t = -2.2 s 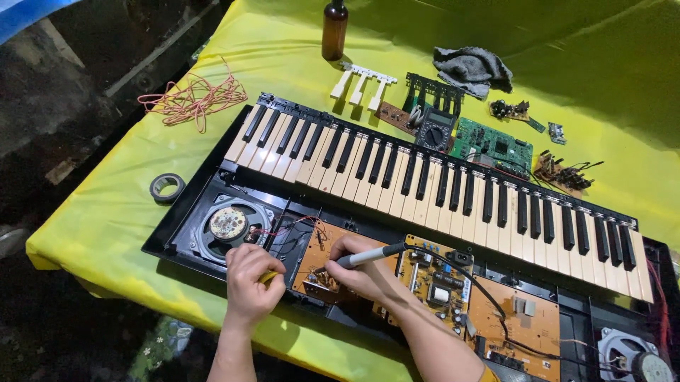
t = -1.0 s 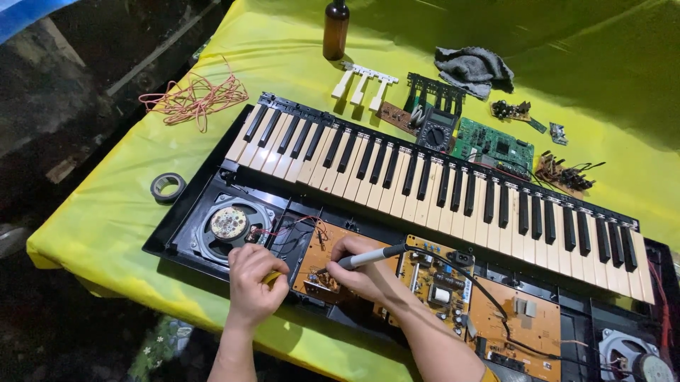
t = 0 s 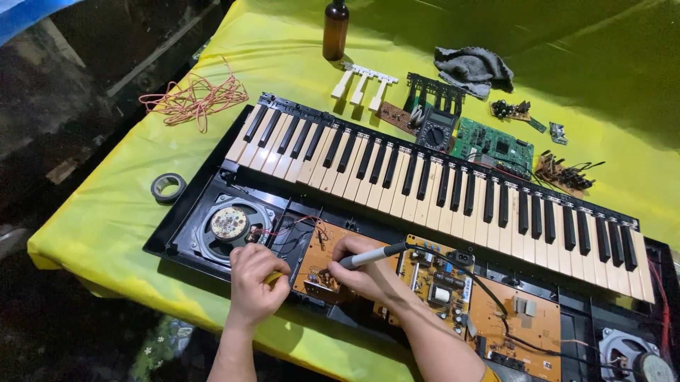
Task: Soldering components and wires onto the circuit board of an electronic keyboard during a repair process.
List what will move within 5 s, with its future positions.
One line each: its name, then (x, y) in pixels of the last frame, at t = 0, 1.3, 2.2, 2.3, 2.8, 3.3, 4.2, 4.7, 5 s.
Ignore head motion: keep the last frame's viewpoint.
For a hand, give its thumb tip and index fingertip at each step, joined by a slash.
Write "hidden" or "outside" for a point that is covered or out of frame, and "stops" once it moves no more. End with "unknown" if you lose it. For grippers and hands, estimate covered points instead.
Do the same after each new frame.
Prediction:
gray soldering iron with black cord: (365, 257) (367, 248) (365, 243) (365, 243) (364, 244) (368, 244) (366, 245) (368, 240) (368, 240)
small yellow hand tool: (271, 278) (269, 262) (261, 261) (260, 261) (265, 263) (262, 265) (276, 257) stops
left hand: (281, 275)/(286, 276) (280, 264)/(285, 262) (272, 261)/(275, 260) (271, 261)/(275, 260) (275, 264)/(278, 263) (274, 266)/(277, 267) (287, 261)/(290, 260) stops

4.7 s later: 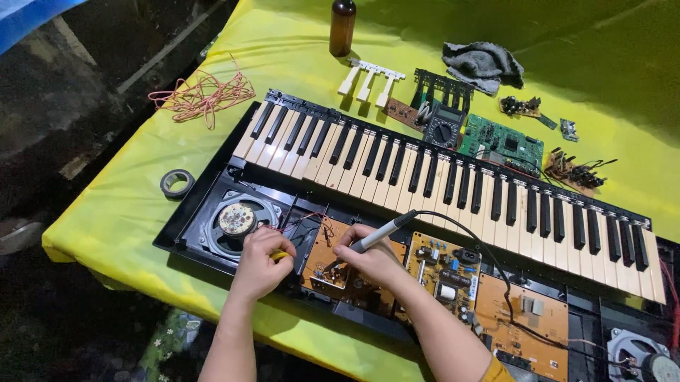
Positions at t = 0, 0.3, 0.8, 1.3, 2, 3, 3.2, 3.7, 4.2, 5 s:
gray soldering iron with black cord: (373, 238) (372, 237) (374, 241) (373, 239) (375, 242) (369, 252) (369, 252) (369, 260) stops
right hand: (336, 252)/(341, 252) (335, 252)/(340, 253) (336, 252)/(338, 254) (337, 252)/(340, 253) (341, 255)/(343, 258) (333, 260)/(337, 266) (334, 260)/(338, 265) (334, 264)/(339, 269) stops

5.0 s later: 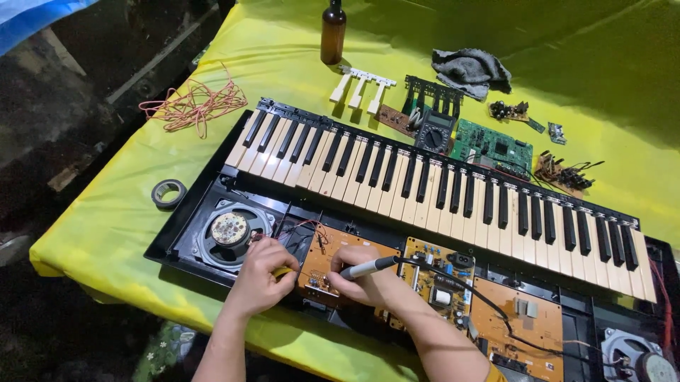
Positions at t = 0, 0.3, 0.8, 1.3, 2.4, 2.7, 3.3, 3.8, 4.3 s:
gray soldering iron with black cord: (361, 270) (362, 268) (365, 264) (365, 263) (363, 264) (364, 265) (358, 336) (357, 311) (368, 307)
small yellow hand tool: (282, 272) (279, 271) (277, 272) (275, 295) hidden hidden (276, 332) hidden hidden
left hand: (294, 274)/(295, 273) (290, 270)/(293, 271) (289, 270)/(290, 272) (286, 293)/(288, 290) (304, 292)/(302, 290) (294, 294)/(295, 293) (287, 321)/(288, 316) (293, 320)/(292, 316) (291, 317)/(291, 314)
right hand: (329, 275)/(335, 277) (327, 274)/(335, 278) (329, 275)/(337, 279) (329, 272)/(337, 277) (327, 272)/(334, 277) (327, 273)/(335, 278) (309, 321)/(323, 322) (320, 304)/(329, 306) (325, 300)/(331, 302)

